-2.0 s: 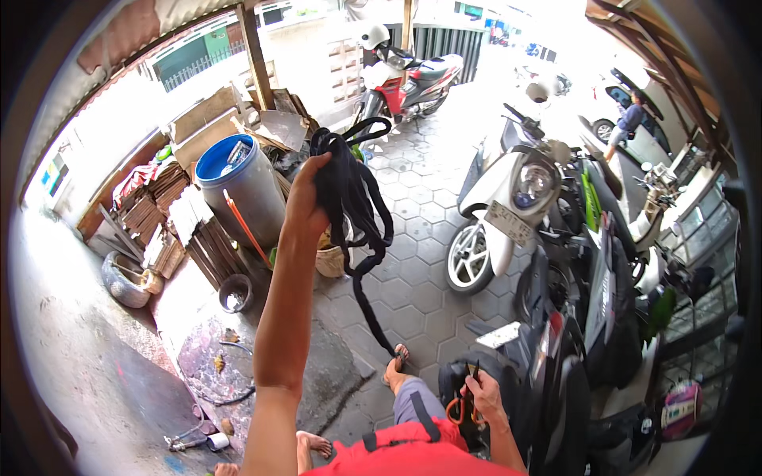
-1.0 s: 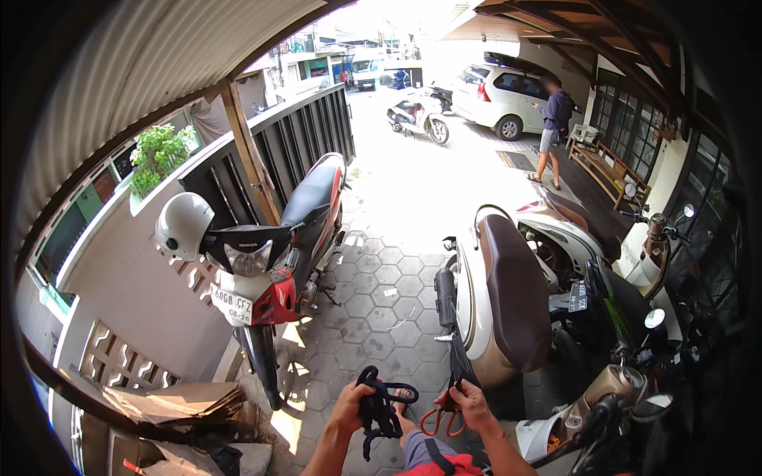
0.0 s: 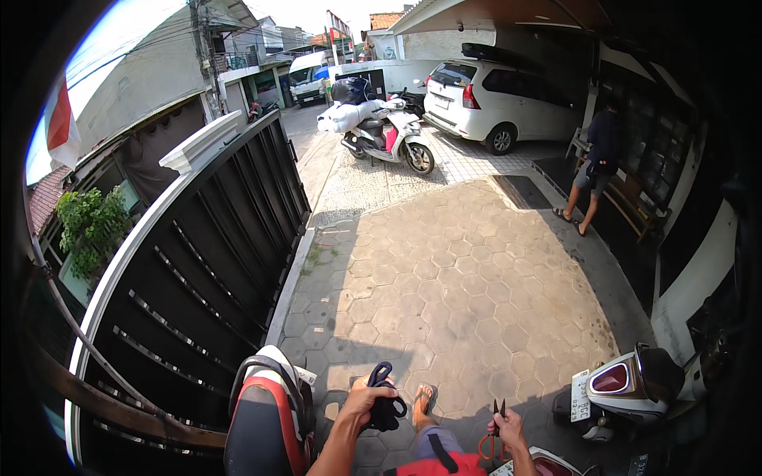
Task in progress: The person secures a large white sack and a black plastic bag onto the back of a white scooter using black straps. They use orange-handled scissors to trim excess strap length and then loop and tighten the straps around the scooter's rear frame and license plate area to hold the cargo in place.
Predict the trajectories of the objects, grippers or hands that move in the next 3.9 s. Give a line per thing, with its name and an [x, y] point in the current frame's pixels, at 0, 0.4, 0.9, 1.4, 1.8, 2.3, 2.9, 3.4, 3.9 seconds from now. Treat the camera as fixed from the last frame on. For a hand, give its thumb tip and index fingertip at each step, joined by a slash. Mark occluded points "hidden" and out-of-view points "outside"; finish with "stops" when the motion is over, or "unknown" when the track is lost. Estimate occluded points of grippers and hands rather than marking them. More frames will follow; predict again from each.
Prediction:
orange-handled scissors: [497, 431] [418, 226] [400, 188] [393, 172] [358, 127] [358, 116] [350, 104] [349, 104] [341, 102]
bundle of black straps: [383, 402] [368, 263] [347, 163] [339, 142] [330, 135] [338, 115] stops
left hand: [394, 392]/[389, 385] [359, 243]/[365, 253] [350, 157]/[352, 157] [340, 139]/[340, 140] [333, 132]/[333, 132] [340, 111]/[340, 112] stops
right hand: [496, 414]/[493, 418] [413, 219]/[415, 225] [432, 228]/[433, 233] [387, 170]/[389, 172] [356, 124]/[357, 126] [354, 114]/[357, 116] [345, 105]/[347, 105] [344, 106]/[346, 105] [338, 101]/[341, 102]

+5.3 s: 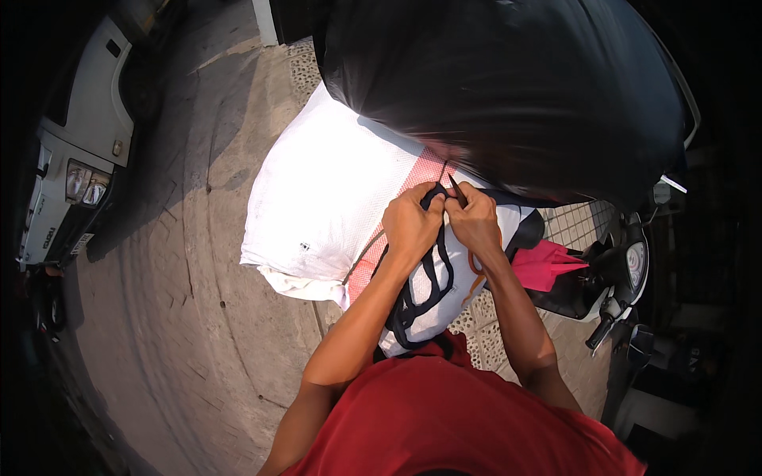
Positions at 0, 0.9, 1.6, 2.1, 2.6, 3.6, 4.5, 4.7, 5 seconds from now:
orange-handled scissors: [470, 224] [485, 228] [469, 326] [461, 321] [534, 303] [508, 279] [495, 224] [480, 217] [467, 204]
bundle of black straps: [421, 281] [428, 281] [461, 277] [518, 282] [478, 290] [433, 299] [429, 291] stops
navy fabric tie strip: [467, 194] [458, 206] [503, 218] [551, 225] [492, 201] [463, 189] [466, 202] [454, 202] [449, 206]
left hand: [439, 196]/[431, 185] [438, 194]/[428, 194] [525, 247]/[513, 217] [546, 248]/[536, 224] [466, 226]/[455, 203] [473, 258]/[463, 257] [438, 196]/[424, 196] [435, 201]/[425, 198] [437, 202]/[428, 197]
right hand: [453, 197]/[456, 201] [469, 200]/[469, 214] [473, 321]/[471, 304] [457, 352]/[466, 323] [529, 327]/[521, 296] [502, 276]/[485, 256] [479, 214]/[481, 193] [466, 208]/[460, 184] [455, 195]/[458, 196]

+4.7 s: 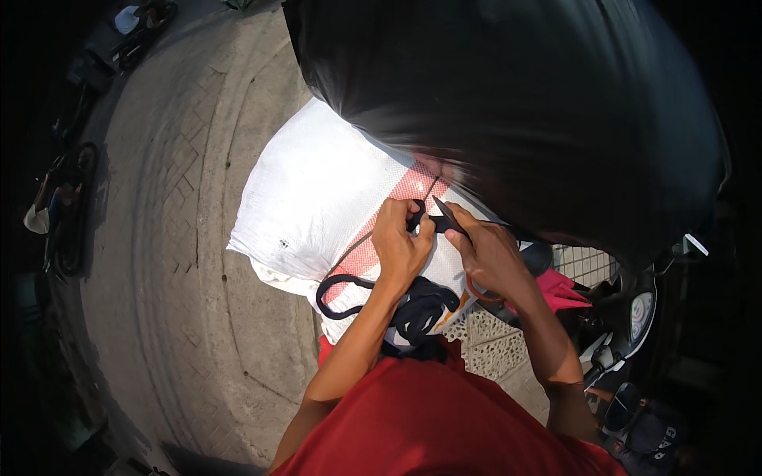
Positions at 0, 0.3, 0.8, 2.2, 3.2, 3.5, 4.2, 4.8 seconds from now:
orange-handled scissors: [468, 244] [456, 227] [461, 249] [475, 238] [470, 228] [466, 222] [434, 269] [399, 269]
navy fabric tie strip: [443, 223] [436, 226] [441, 226] [427, 202] [421, 201] [424, 199] [452, 200] [453, 199]
left hand: [425, 217]/[414, 213] [426, 219]/[417, 212] [426, 224]/[417, 224] [412, 214]/[408, 205] [421, 209]/[409, 195] [416, 210]/[413, 203] [398, 205]/[410, 214] [400, 205]/[415, 211]
right hand: [453, 232]/[452, 204] [444, 216]/[449, 216] [449, 221]/[453, 228] [448, 227]/[454, 216] [442, 213]/[450, 211] [443, 209]/[450, 211] [423, 232]/[426, 243] [407, 229]/[400, 240]

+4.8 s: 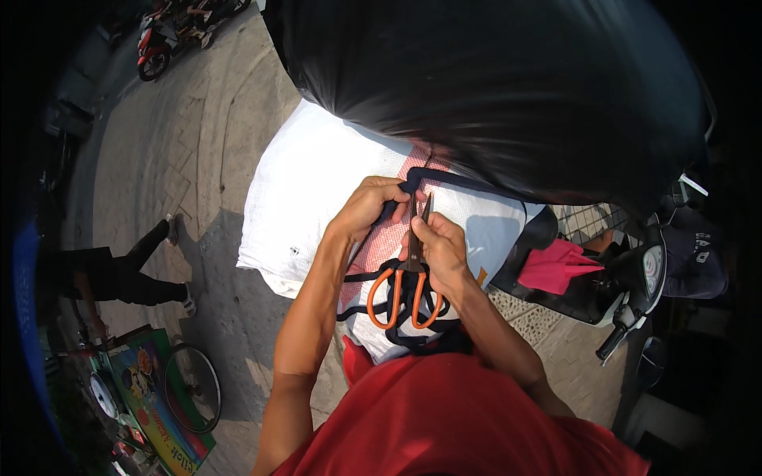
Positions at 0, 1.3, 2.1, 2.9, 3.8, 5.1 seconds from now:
orange-handled scissors: [413, 257] [410, 248] [416, 258] [408, 248] [445, 273] [492, 269]
left hand: [404, 194]/[419, 198] [405, 196]/[416, 199] [408, 188]/[415, 196] [408, 188]/[417, 199] [422, 186]/[418, 186] [394, 185]/[388, 163]
right hand: [415, 217]/[410, 229] [417, 208]/[405, 213] [418, 218]/[410, 227] [416, 204]/[408, 216] [443, 238]/[444, 241] [479, 247]/[480, 247]

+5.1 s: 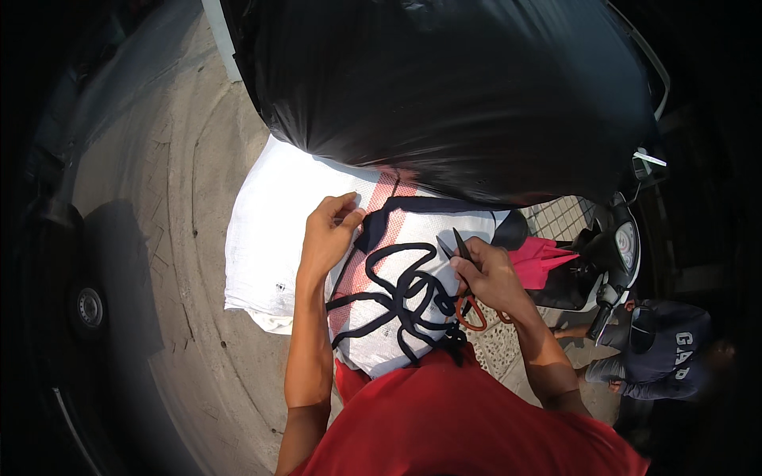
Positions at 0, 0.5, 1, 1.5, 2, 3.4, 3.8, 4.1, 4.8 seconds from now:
orange-handled scissors: [470, 276] [433, 336] [422, 346] [452, 324] [477, 309] [423, 235] [423, 235] [443, 256] [441, 257]
navy fabric tie strip: [429, 205] [434, 198] [436, 194] [442, 202] [464, 231] [448, 242] [450, 244] [444, 218] [451, 213]
left hand: [367, 212]/[359, 192] [396, 208]/[396, 202] [402, 196]/[398, 196] [409, 211]/[405, 198] [438, 248]/[429, 248] [446, 248]/[438, 246] [447, 253]/[440, 248] [375, 243]/[372, 230] [413, 245]/[408, 207]
right hand: [455, 258]/[456, 258] [425, 352]/[437, 323] [413, 376]/[437, 331] [446, 352]/[450, 324] [499, 309]/[464, 314] [442, 234]/[418, 253] [446, 230]/[418, 253] [463, 241]/[427, 274] [451, 235]/[423, 262]

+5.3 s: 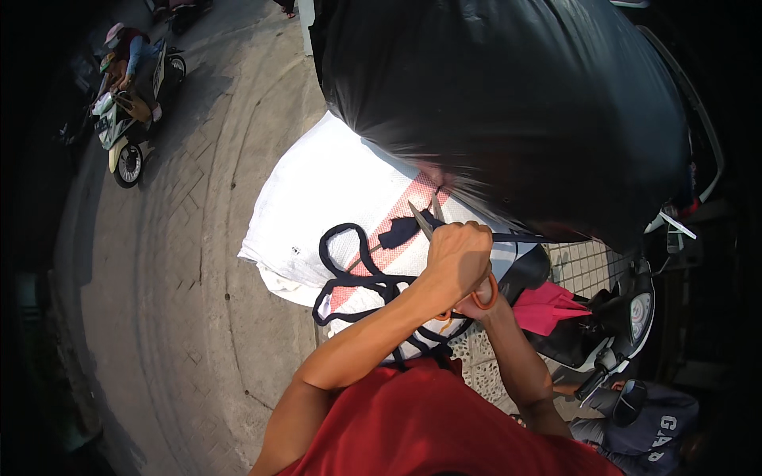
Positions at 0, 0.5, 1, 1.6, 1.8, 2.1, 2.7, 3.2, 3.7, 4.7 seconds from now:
orange-handled scissors: [450, 252] [410, 263] [529, 332] [563, 283] [575, 277] [574, 280] [578, 286] [581, 279] [608, 251] [653, 266]
navy fabric tie strip: [502, 237] [553, 273] [614, 250] [610, 251] [610, 251] [610, 251] [610, 251] [610, 251] [610, 251] [647, 260]
left hand: [478, 253]/[473, 246] [511, 291]/[501, 284] [601, 310]/[608, 299] [636, 168]/[633, 166] [614, 186]/[615, 177] [607, 180]/[606, 174] [612, 184]/[612, 180] [620, 206]/[617, 182] [637, 190]/[641, 181] [640, 241]/[642, 229]
right hand: [467, 261]/[442, 260] [412, 291]/[408, 281] [514, 328]/[520, 325] [556, 283]/[559, 278] [570, 277]/[572, 273] [569, 281]/[573, 275] [572, 286]/[575, 281] [574, 279]/[577, 274] [603, 252]/[604, 244] [653, 270]/[649, 250]

